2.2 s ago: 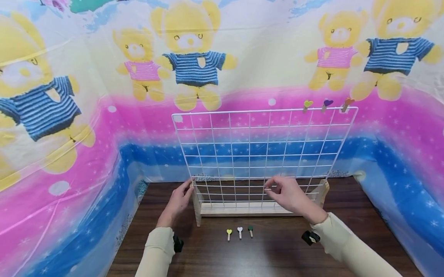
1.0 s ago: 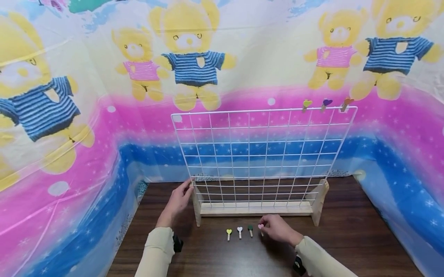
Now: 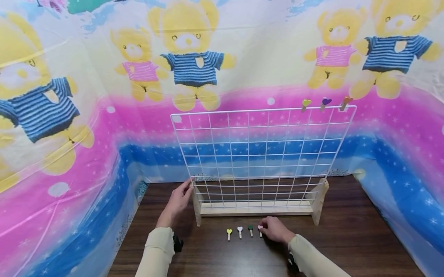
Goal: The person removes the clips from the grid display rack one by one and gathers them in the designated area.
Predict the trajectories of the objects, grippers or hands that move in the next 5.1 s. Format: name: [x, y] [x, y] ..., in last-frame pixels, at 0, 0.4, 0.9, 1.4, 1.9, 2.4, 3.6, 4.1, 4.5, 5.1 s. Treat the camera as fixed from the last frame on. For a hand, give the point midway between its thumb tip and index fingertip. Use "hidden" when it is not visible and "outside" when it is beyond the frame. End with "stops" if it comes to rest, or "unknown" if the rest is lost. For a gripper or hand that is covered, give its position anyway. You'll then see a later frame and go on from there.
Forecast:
yellow heart clip: [306, 104] [306, 104] [306, 104] [306, 104] [306, 104] [306, 104] [305, 106] [304, 113] [296, 142] [276, 199]
right hand: [253, 224] [253, 224] [260, 214] [268, 193] [284, 161] [300, 113] [293, 107] [293, 115] [284, 142] [267, 195]

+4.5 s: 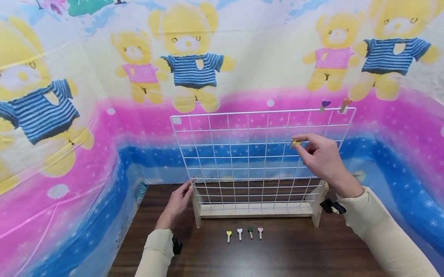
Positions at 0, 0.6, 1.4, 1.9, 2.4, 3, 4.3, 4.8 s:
yellow heart clip: [296, 144] [276, 200] [274, 233] stops
right hand: [284, 144] [267, 197] [264, 228] [263, 230] [263, 227] [266, 220] [294, 163] [306, 134]

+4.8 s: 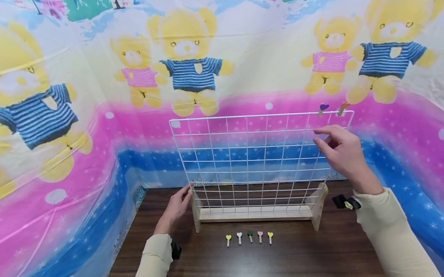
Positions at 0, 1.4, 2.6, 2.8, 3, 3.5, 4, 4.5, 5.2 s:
purple heart clip: [323, 109] [322, 108] [320, 117] [319, 126] [314, 139] [302, 172] [293, 198] [288, 216] [282, 230]
right hand: [305, 137] [310, 106] [309, 117] [307, 125] [303, 139] [291, 171] [283, 195] [278, 212] [273, 225]

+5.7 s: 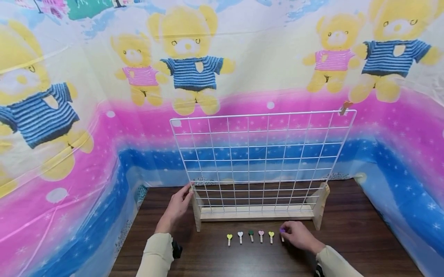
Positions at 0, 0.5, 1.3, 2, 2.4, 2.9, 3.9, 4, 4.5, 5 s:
right hand: [274, 228] [274, 229] [273, 227] [288, 204] [298, 184] [317, 154] [338, 104] [337, 103] [333, 104] [332, 107]

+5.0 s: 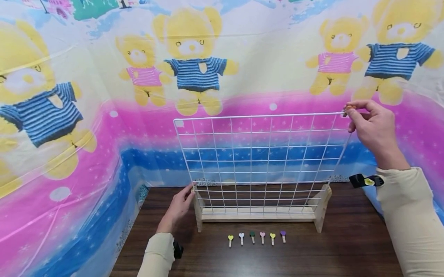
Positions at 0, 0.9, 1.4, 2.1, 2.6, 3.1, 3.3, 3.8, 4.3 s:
orange heart clip: [349, 109] [341, 126] [328, 160] [310, 195] [299, 219] [296, 229] [295, 232] [294, 233] hidden
right hand: [336, 109] [330, 125] [317, 157] [298, 191] [289, 212] [285, 222] [284, 225] [284, 227] unknown

